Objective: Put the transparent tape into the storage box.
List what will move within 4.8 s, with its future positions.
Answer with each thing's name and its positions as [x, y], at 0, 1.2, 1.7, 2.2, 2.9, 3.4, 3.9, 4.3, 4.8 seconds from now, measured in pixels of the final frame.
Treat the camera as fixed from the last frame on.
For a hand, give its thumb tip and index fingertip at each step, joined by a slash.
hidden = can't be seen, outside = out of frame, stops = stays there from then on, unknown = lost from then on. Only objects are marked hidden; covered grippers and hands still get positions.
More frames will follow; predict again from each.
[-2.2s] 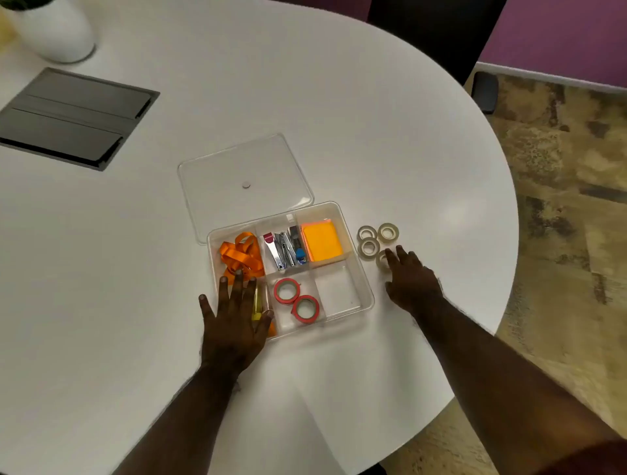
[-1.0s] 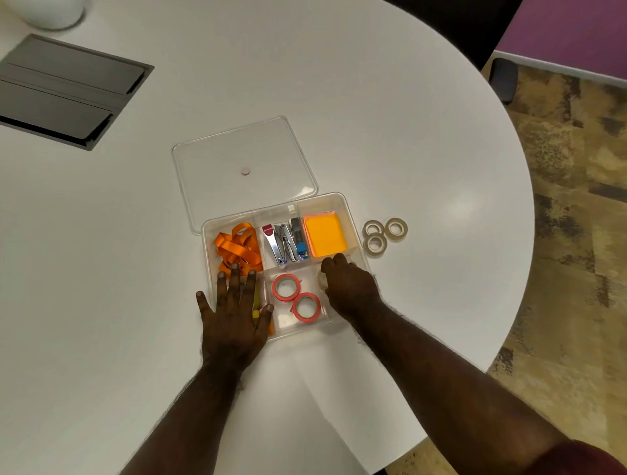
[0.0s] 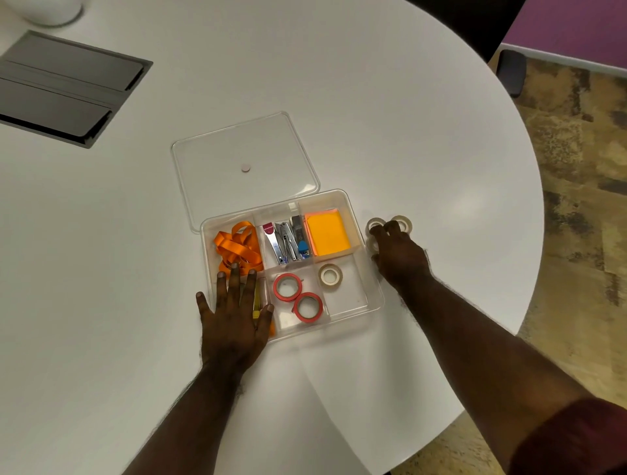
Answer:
transparent tape roll: [375, 246] [347, 287] [347, 287] [347, 287] [347, 287] [347, 287] [347, 287] hidden hidden
transparent tape roll: [375, 226] [375, 226] [376, 237] [371, 234] [337, 296] stops
transparent tape roll: [402, 225] [402, 225] [402, 225] [402, 225] [402, 225] [397, 230] [384, 233] [348, 285] [345, 286]
right hand: [381, 256]/[378, 233] [389, 234]/[386, 226] [392, 252]/[390, 244] [366, 248]/[373, 238] [376, 247]/[375, 232] [402, 248]/[399, 231] [381, 248]/[385, 239] [363, 301]/[365, 291] [346, 268]/[345, 260]

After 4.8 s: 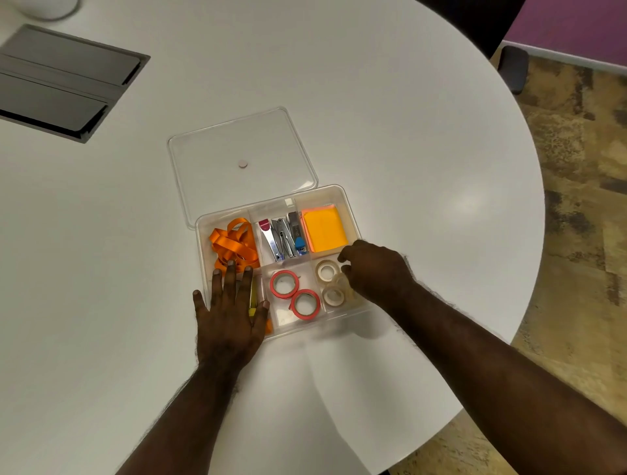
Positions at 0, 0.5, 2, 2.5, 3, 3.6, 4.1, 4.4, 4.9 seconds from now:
transparent tape roll: [342, 283] hidden [332, 269] [325, 268] stops
right hand: [343, 265]/[342, 257] [335, 274]/[335, 261] [336, 257]/[345, 256] [331, 256]/[339, 255] [321, 280]/[336, 257] [322, 279]/[337, 257] [322, 280]/[337, 259] [329, 275]/[339, 255] [357, 269]/[345, 253]

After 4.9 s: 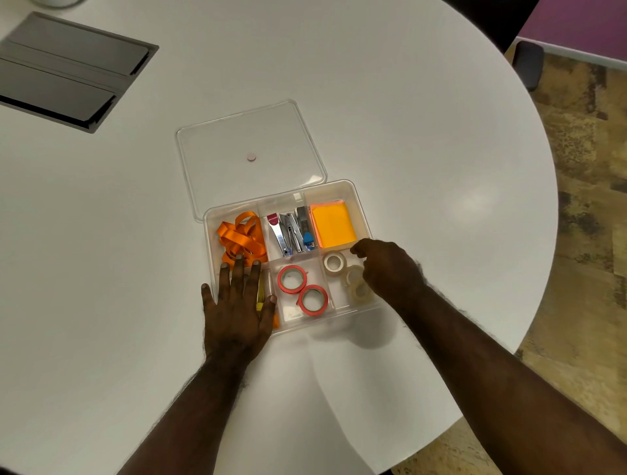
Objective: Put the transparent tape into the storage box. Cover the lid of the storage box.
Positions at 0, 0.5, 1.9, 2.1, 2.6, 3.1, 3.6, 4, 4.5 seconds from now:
transparent tape roll: [360, 289] [357, 290] [345, 287] stops
left hand: [270, 297]/[251, 265] [270, 297]/[251, 265] [270, 298]/[252, 265] [271, 297]/[252, 265] [270, 297]/[251, 265] [271, 297]/[252, 266] [272, 296]/[253, 267] [260, 282]/[241, 250] [184, 212]/[170, 196]
right hand: [366, 266]/[354, 249] [373, 297]/[367, 284] [357, 280]/[361, 275] [350, 279]/[355, 270] [365, 275]/[361, 270] [363, 286]/[360, 280] [355, 282]/[359, 277] [354, 204]/[355, 191] [317, 174]/[331, 171]

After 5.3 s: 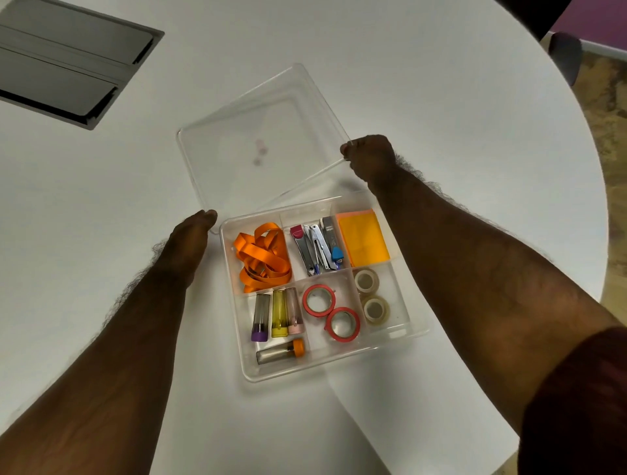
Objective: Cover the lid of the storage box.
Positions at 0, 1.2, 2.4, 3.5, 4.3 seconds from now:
clear plastic lid: [262, 150] [322, 283] [323, 277] [327, 281] [372, 286]
clear compartment storage box: [318, 280] [318, 280] [318, 280] [325, 284] [369, 289]
left hand: [214, 214]/[209, 212] [211, 280]/[207, 253] [232, 281]/[233, 277] [255, 376]/[256, 356] [273, 356]/[263, 340]
right hand: [348, 164]/[344, 169] [411, 178]/[398, 177] [385, 203]/[384, 202] [426, 321]/[420, 309] [483, 339]/[477, 328]

